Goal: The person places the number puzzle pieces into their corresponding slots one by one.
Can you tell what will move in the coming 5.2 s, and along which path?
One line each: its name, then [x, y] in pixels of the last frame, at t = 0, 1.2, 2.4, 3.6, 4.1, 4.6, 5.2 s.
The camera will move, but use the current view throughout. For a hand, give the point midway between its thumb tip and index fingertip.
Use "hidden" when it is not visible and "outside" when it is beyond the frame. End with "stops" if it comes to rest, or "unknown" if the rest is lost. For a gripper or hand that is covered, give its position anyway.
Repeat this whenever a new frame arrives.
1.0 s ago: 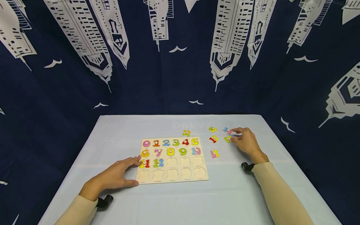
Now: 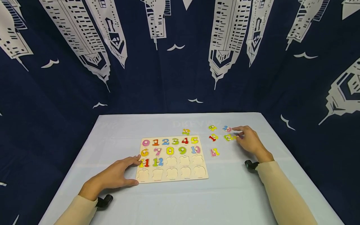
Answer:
yellow and green number 13 piece: [228, 137] [220, 140] [172, 163] stops
right hand: [238, 134] [221, 137] [176, 161] [186, 155] [228, 135] [242, 138] [238, 137]

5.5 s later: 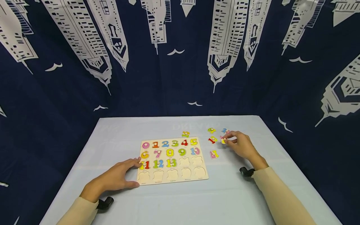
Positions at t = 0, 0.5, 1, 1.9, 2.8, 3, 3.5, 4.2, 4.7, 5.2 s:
pink and yellow number 14 piece: [224, 140] [201, 151] [185, 162] stops
yellow and red number 15 piece: [250, 146] [250, 146] [250, 146] [250, 146] [250, 146] [250, 146] [250, 146] [249, 146] [245, 148] [225, 148]
right hand: [228, 140] [208, 150] [191, 162] [188, 161] [192, 159] [202, 153] [242, 143] [254, 147] [250, 147] [230, 147]

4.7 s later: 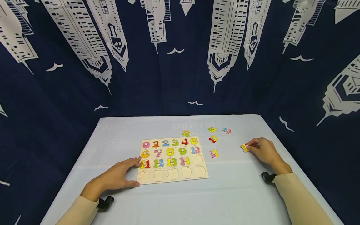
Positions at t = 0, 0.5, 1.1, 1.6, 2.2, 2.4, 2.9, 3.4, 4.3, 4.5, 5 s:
yellow and red number 15 piece: [245, 148] [225, 147] [199, 160] stops
green and yellow number 16 piece: [186, 133] [186, 133] [186, 133] [186, 133] [186, 133] [186, 133] [185, 133] [186, 133] [179, 140] [171, 150] [148, 175]
right hand: [251, 146] [231, 147] [205, 159] [202, 160] [199, 145] [195, 138] [189, 134] [190, 133] [184, 140] [176, 150] [154, 173]

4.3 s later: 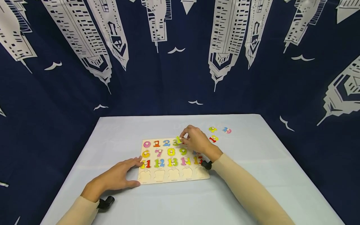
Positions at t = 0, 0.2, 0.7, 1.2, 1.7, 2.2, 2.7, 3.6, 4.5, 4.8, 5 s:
green and yellow number 16 piece: [179, 140] [172, 150] [148, 175] [143, 176] stops
yellow and pink number 17 piece: [215, 153] [215, 153] [215, 153] [215, 153] [215, 153] [215, 153] [215, 153] [215, 153] [181, 165] [165, 171] [159, 174]
right hand: [185, 140] [176, 149] [154, 173] [149, 176] [152, 175] [178, 159] [210, 150] [219, 153] [185, 164] [169, 171] [164, 174]

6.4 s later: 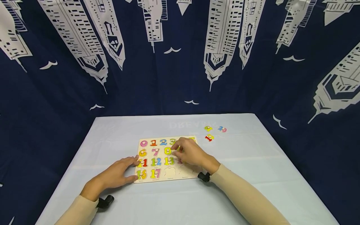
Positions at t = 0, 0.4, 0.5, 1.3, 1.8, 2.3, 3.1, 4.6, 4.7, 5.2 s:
red and yellow number 18 piece: [209, 137] [209, 138] [209, 138] [209, 138] [202, 140] [179, 162] [169, 172] stops
right hand: [177, 152] [198, 138] [204, 136] [214, 137] [206, 141] [185, 161] [175, 172] [210, 130] stops

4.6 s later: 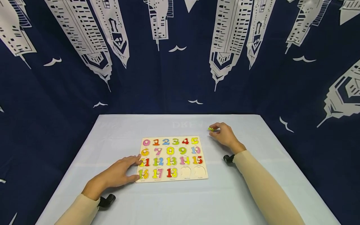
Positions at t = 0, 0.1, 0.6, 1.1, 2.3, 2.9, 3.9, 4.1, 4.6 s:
yellow and green number 19 piece: [212, 129] [212, 129] [211, 130] [210, 134] [187, 173] stops
right hand: [214, 131] [216, 129] [214, 130] [215, 134] [191, 172] [190, 173] [228, 134] [231, 130] [229, 131]

